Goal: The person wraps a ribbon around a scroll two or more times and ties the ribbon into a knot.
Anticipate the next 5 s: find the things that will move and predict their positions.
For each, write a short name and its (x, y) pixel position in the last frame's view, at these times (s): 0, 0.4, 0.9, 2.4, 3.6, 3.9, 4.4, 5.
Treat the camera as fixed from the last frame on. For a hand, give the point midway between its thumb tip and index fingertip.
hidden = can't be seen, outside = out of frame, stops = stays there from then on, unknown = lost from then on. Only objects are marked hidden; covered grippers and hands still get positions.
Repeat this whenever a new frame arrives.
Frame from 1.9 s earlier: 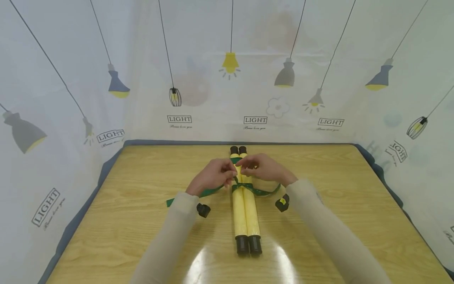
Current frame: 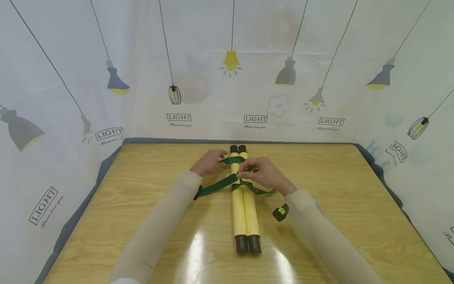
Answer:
left hand: (228, 159) (226, 164) (222, 162) (246, 196) (240, 173) stops
right hand: (239, 173) (240, 173) (241, 171) (241, 170) (240, 170) (241, 170) (246, 169) (253, 197)

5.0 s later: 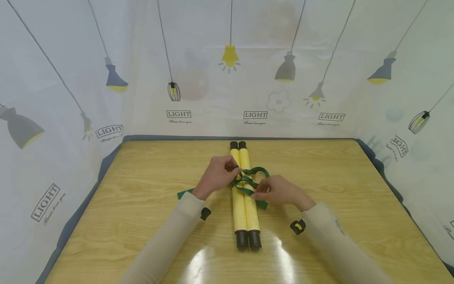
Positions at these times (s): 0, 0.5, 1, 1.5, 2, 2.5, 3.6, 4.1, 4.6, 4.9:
left hand: (240, 169) (238, 168) (237, 168) (234, 167) (232, 166) (229, 166) (241, 176) (245, 185) (245, 182) (244, 176)
right hand: (253, 193) (257, 197) (270, 194) (291, 203) (306, 215) (316, 221) (275, 179) (252, 172) stops

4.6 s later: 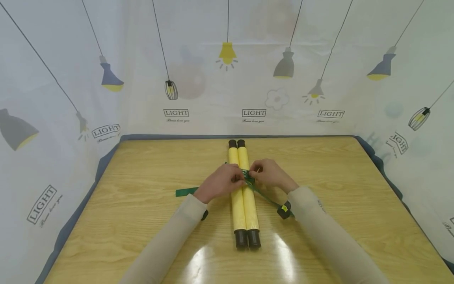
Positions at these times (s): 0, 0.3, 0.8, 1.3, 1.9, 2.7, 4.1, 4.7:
left hand: (244, 181) (243, 175) (241, 172) (240, 171) (241, 171) (234, 166) (216, 169) (214, 176)
right hand: (249, 172) (248, 169) (246, 169) (245, 168) (246, 169) (247, 171) (282, 172) (287, 177)

